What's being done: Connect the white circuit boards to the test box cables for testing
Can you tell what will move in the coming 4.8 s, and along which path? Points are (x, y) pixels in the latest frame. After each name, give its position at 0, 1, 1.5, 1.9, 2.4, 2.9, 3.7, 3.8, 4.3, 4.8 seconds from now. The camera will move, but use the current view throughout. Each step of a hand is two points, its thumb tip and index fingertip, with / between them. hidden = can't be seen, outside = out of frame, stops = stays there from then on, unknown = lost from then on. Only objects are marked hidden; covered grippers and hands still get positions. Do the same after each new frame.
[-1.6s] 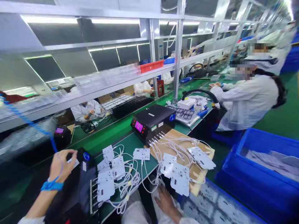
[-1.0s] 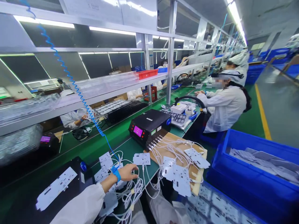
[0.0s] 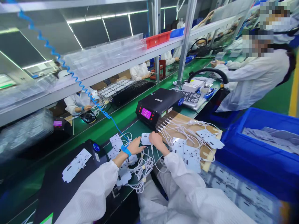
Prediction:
white circuit board: (147, 139) (144, 137) (129, 140) (159, 148) (156, 148) (165, 151) (166, 132) (167, 131) (174, 134) (176, 135)
white circuit board: (178, 147) (178, 147) (178, 147) (178, 147) (178, 147) (178, 147) (178, 147) (178, 147) (182, 144) (181, 139)
white test cable: (158, 162) (164, 162) (166, 153) (159, 149) (151, 145) (144, 142) stops
left hand: (144, 147)/(142, 138) (141, 142)/(138, 140) (125, 154)/(117, 154) (155, 157)/(154, 152) (158, 153)/(156, 150) (164, 157)/(165, 150) (175, 142)/(172, 135) (177, 141)/(173, 134) (182, 140)/(177, 133) (182, 137)/(179, 139)

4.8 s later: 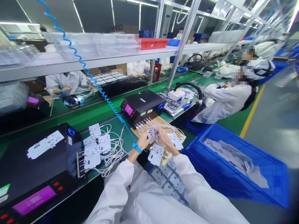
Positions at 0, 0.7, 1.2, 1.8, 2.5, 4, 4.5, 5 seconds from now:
white circuit board: (151, 134) (146, 133) (143, 131) (150, 137) (151, 137) (149, 137) (151, 138) (151, 139)
white circuit board: (156, 154) (156, 154) (155, 156) (155, 146) (154, 145) hidden hidden hidden
white circuit board: (175, 141) (175, 141) (175, 141) (175, 141) (175, 141) (174, 143) (167, 141) (158, 147)
left hand: (153, 135)/(151, 137) (146, 133)/(145, 136) (142, 133)/(143, 135) (151, 139)/(151, 142) (150, 140)/(149, 138) (148, 137)/(148, 136) (151, 137)/(150, 139) (155, 143)/(153, 140)
right hand: (158, 129)/(156, 132) (154, 138)/(153, 137) (150, 149)/(152, 145) (154, 137)/(157, 140) (157, 142)/(162, 146) (168, 140)/(171, 142) (164, 132)/(167, 136) (155, 138)/(158, 141)

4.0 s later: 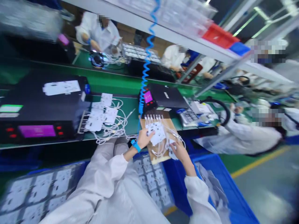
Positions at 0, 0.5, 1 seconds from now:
white circuit board: (173, 150) (169, 144) (159, 146)
left hand: (155, 132)/(155, 131) (158, 134)/(156, 134) (158, 141)/(158, 137)
right hand: (170, 144)/(172, 147) (172, 136)/(172, 141) (160, 137)/(161, 140)

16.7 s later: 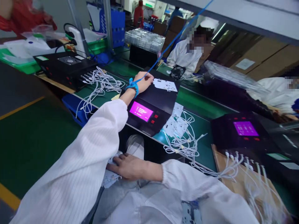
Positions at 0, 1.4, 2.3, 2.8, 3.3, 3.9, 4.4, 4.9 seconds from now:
white test cable: (199, 139) (199, 139) (199, 139) (199, 139) (199, 139) (199, 139) (200, 139) (218, 144)
stack of white circuit boards: (111, 174) (161, 76) (215, 100) (202, 112) (207, 111) (228, 119) stops
white circuit board: hidden hidden hidden hidden hidden (207, 131) (192, 125) (203, 122)
left hand: (152, 78)/(153, 79) (153, 80)/(153, 77) (159, 86)/(154, 84) unknown
right hand: (118, 176)/(108, 167) (159, 85)/(159, 70) (213, 107)/(220, 100) (199, 116)/(207, 112) (203, 112)/(211, 111) (204, 148)/(216, 128) (207, 135)/(207, 137) (230, 140)/(222, 141)

